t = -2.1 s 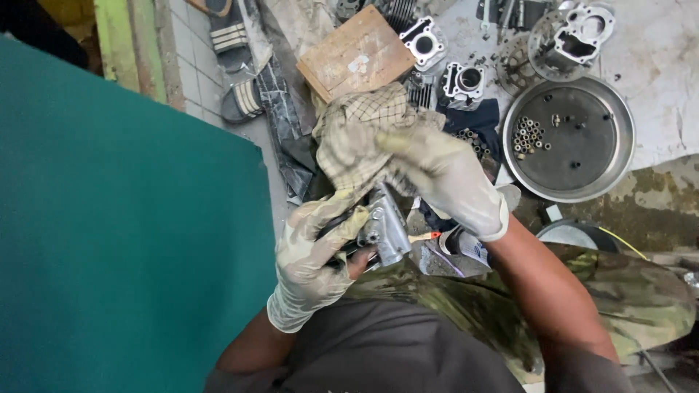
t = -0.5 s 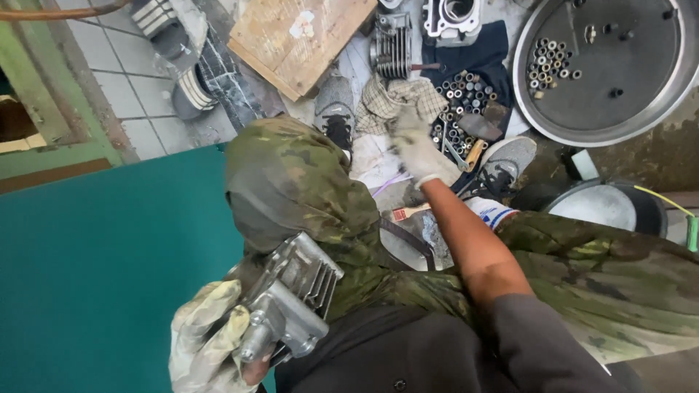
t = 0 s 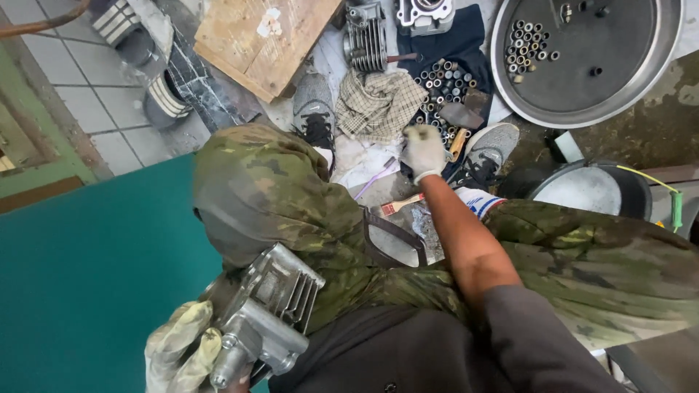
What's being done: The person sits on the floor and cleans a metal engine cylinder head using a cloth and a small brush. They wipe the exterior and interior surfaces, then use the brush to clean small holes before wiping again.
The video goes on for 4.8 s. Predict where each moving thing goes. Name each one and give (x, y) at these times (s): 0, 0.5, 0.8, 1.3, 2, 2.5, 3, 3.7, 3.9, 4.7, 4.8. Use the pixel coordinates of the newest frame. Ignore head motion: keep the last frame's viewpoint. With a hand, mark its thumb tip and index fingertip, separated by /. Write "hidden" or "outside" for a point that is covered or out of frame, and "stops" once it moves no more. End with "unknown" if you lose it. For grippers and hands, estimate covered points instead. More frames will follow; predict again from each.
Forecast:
finned metal engine cylinder head: (266, 322) (263, 321) (274, 317) (293, 330) outside outside outside outside outside outside outside
right hand: (400, 128)/(408, 130) (388, 145)/(387, 141) (417, 134)/(418, 132) (421, 124)/(418, 125) (408, 312)/(400, 298) outside outside outside outside outside outside

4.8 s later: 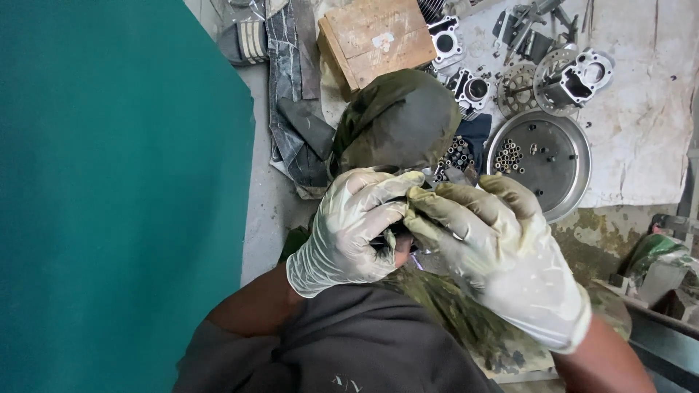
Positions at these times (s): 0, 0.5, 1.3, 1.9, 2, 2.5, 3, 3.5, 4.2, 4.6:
left hand: (406, 229)/(410, 206) (394, 229)/(409, 195) (387, 214)/(411, 183) (394, 216)/(414, 182) (396, 216)/(418, 181) (392, 214)/(415, 182) (390, 222)/(409, 190) (392, 217)/(411, 184) (400, 219)/(414, 184) (404, 214)/(419, 183)
right hand: (444, 241)/(407, 214) (441, 224)/(408, 213) (436, 226)/(409, 205) (434, 228)/(426, 215) (434, 226)/(419, 206) (431, 236)/(419, 214) (436, 226)/(413, 217) (429, 232)/(406, 200) (433, 233)/(405, 194) (466, 241)/(413, 207)

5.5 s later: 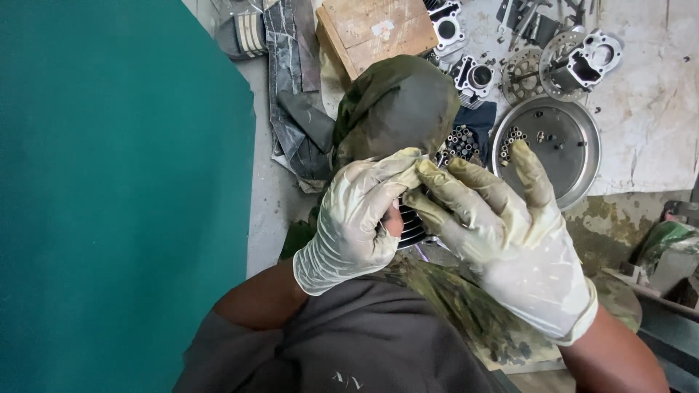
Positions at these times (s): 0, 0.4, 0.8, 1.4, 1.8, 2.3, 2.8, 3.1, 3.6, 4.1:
left hand: (383, 203)/(415, 169) (387, 204)/(413, 176) (391, 206)/(419, 171) (389, 204)/(418, 167) (393, 206)/(421, 171) (390, 205)/(420, 169) (394, 207)/(417, 171) (388, 205)/(416, 168) (389, 203)/(419, 174) (418, 219)/(414, 192)
right hand: (474, 223)/(409, 190) (423, 231)/(412, 192) (462, 220)/(418, 191) (452, 205)/(412, 194) (437, 221)/(423, 200) (448, 237)/(442, 180) (439, 218)/(412, 194) (427, 220)/(412, 195) (444, 215)/(418, 198) (408, 250)/(448, 151)

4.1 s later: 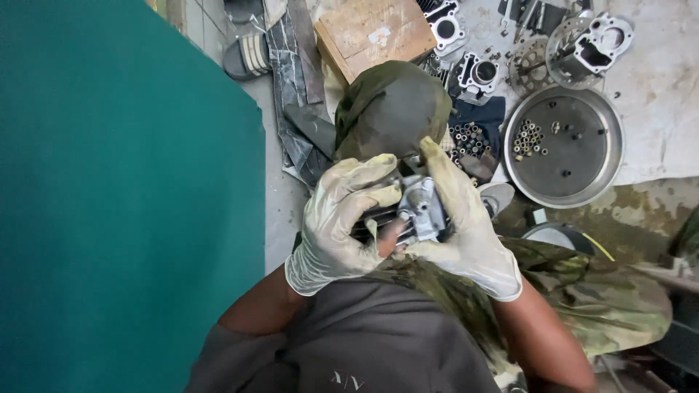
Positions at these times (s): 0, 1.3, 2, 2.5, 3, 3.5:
finned metal engine cylinder head: (408, 211) (429, 207) (426, 206) (425, 207) (430, 208) (418, 201)
left hand: (401, 220)/(396, 193) (424, 222)/(419, 201) (423, 218)/(421, 201) (422, 221)/(418, 206) (435, 221)/(423, 206) (409, 211)/(400, 205)
right hand: (401, 251)/(432, 152) (408, 244)/(450, 158) (404, 245)/(449, 160) (404, 244)/(450, 162) (407, 244)/(444, 166) (452, 228)/(449, 145)

